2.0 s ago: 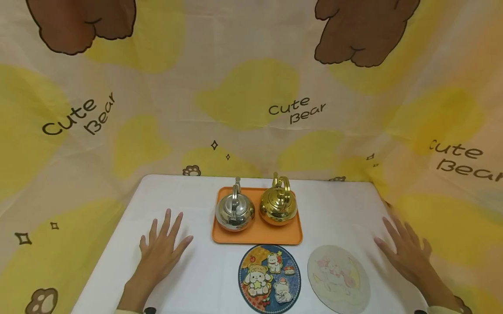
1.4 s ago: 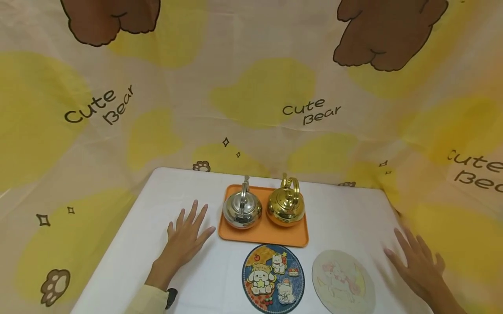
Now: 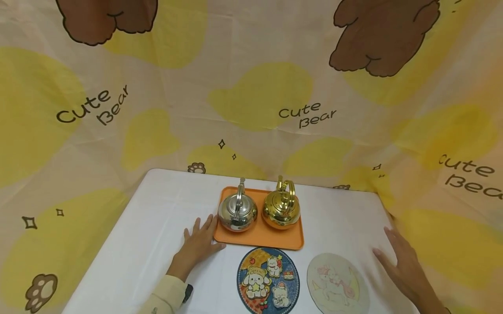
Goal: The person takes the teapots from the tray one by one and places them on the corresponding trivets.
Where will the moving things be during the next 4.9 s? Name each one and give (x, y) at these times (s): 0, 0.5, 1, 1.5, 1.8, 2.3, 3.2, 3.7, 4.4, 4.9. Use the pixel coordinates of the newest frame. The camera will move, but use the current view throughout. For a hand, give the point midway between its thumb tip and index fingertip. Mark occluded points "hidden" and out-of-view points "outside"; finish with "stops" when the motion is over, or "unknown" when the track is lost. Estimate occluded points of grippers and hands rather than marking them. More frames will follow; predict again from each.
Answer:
right hand: (379, 239) (364, 231) (353, 229) (341, 231) (329, 230) (311, 230) (297, 232) (293, 231) (280, 227) (274, 225)

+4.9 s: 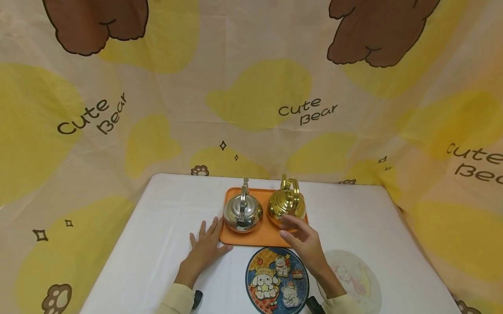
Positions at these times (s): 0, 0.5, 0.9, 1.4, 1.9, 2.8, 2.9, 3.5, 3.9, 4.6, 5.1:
right hand: (279, 225) (272, 224) (264, 222) (257, 221) (252, 218) (243, 210) (243, 209) (238, 207) stops

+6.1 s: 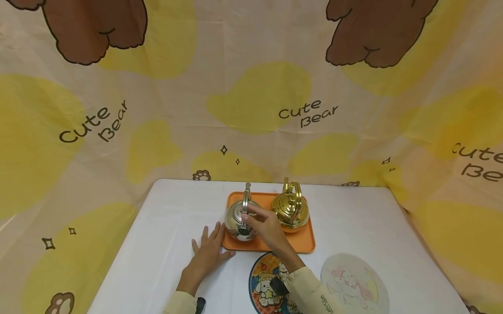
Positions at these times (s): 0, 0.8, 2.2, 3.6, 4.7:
silver teapot: (245, 219) (244, 223) (249, 230) (258, 241) (265, 251)
right hand: (239, 211) (240, 213) (248, 221) (259, 233) (267, 244)

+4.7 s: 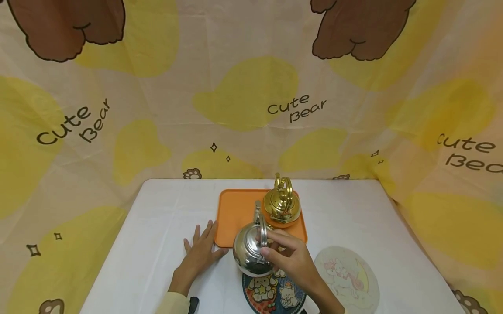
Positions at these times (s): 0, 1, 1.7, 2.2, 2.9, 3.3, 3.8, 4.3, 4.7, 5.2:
silver teapot: (256, 248) (263, 257) (272, 264) (276, 269) (276, 273) stops
right hand: (258, 241) (264, 252) (273, 260) (277, 265) (277, 270) (277, 274) (275, 278) (279, 275) (284, 264) (290, 251)

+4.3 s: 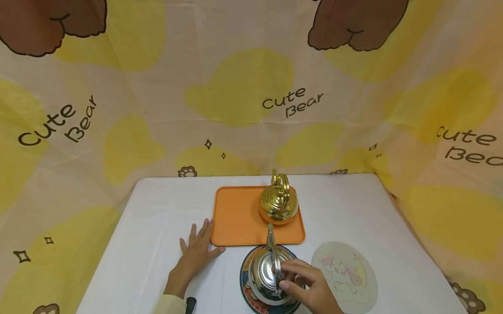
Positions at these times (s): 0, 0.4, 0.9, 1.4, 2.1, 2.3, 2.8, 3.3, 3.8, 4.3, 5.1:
right hand: (277, 275) (282, 264) (287, 251) (291, 238) (292, 225) (293, 221) (293, 214) (293, 208) (290, 203) (287, 199) (283, 197)

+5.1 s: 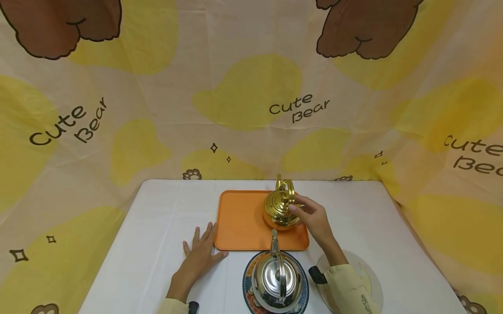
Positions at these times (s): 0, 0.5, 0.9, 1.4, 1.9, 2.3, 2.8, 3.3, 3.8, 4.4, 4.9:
gold teapot: (284, 208) (283, 208) (283, 208) (284, 209) (285, 210) (287, 210) (291, 210) (295, 211) (302, 216) (311, 223) (321, 228)
right hand: (288, 202) (286, 200) (286, 200) (287, 201) (289, 203) (292, 202) (296, 202) (301, 203) (310, 209) (321, 216) (332, 223)

